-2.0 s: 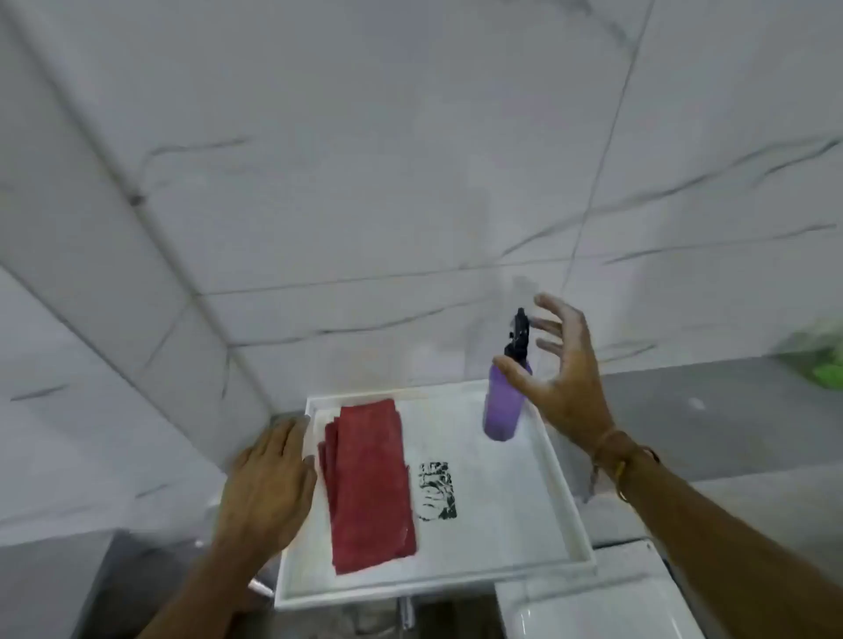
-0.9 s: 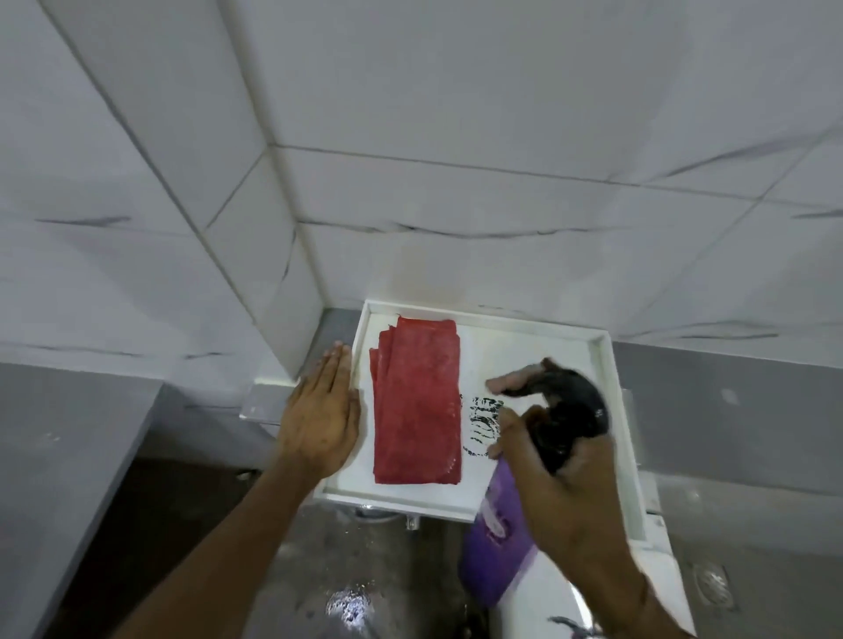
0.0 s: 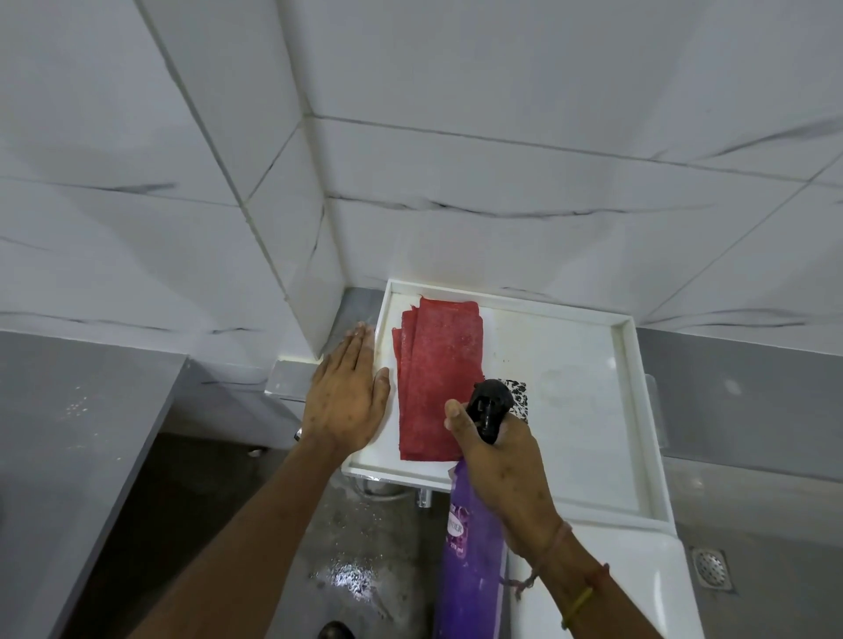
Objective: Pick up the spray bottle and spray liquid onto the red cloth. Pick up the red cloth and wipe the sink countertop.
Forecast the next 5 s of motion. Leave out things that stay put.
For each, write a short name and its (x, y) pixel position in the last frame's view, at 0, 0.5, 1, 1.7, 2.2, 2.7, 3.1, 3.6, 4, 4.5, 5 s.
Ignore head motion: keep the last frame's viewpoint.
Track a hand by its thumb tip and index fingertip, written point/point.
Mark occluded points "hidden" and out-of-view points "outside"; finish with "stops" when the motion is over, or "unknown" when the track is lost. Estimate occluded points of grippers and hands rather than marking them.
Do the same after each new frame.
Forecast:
purple spray bottle: (474, 527) (485, 559) (557, 433) (622, 322) (639, 318) (639, 318) (639, 318) hidden hidden hidden hidden
folded red cloth: (437, 378) (437, 378) (437, 378) (437, 378) (437, 378) (439, 382) (445, 389) (157, 470) outside (42, 376) (37, 419)
left hand: (387, 368)/(367, 327) (385, 368)/(366, 328) (389, 367)/(365, 328) (390, 369)/(366, 329) (391, 369)/(367, 331) (391, 368)/(368, 329) (324, 419)/(317, 377) outside outside outside outside
right hand: (453, 398)/(450, 421) (457, 423)/(461, 458) (562, 322)/(565, 305) (648, 250)/(660, 242) (647, 368)/(684, 355) (446, 335)/(467, 345) (452, 366)/(452, 334) (129, 430)/(136, 396) outside outside/(26, 352) outside

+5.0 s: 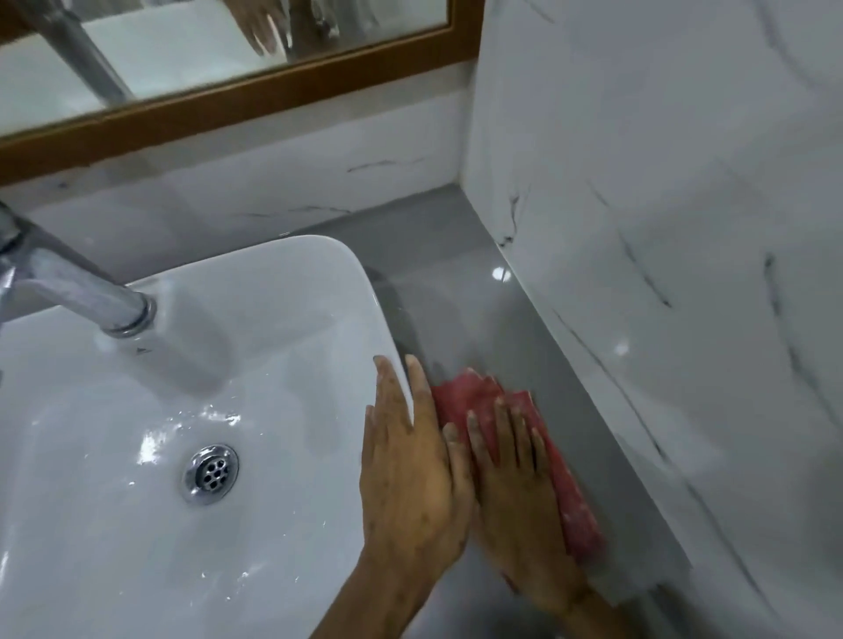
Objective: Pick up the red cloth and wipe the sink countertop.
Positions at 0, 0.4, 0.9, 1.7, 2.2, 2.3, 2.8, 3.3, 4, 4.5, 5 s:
folded red cloth: (520, 455) (514, 427) (505, 585) outside outside outside outside outside outside outside outside
left hand: (456, 417)/(411, 348) (459, 410)/(394, 346) (440, 386)/(384, 335) outside outside outside outside outside outside outside outside
right hand: (456, 474)/(473, 418) (467, 437)/(489, 385) (454, 618)/(480, 538) outside/(533, 547) (351, 606)/(354, 518) (337, 623)/(352, 528) outside outside outside outside outside

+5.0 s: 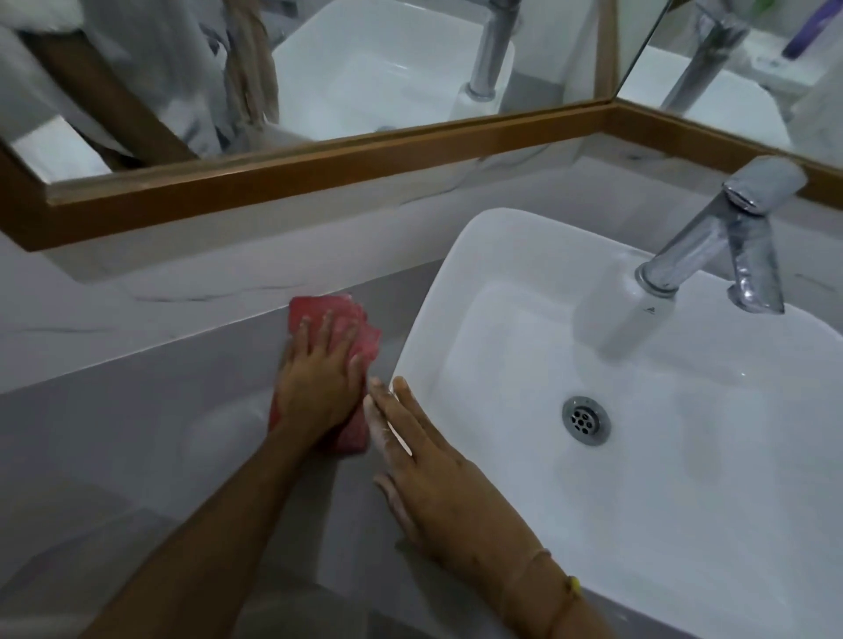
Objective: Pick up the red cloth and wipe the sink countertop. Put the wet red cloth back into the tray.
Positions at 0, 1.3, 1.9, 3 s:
folded red cloth: (327, 372) (336, 469) outside outside
left hand: (364, 364)/(351, 322) (342, 417)/(331, 431) outside outside
right hand: (370, 464)/(364, 390) (313, 526)/(365, 521) outside unknown

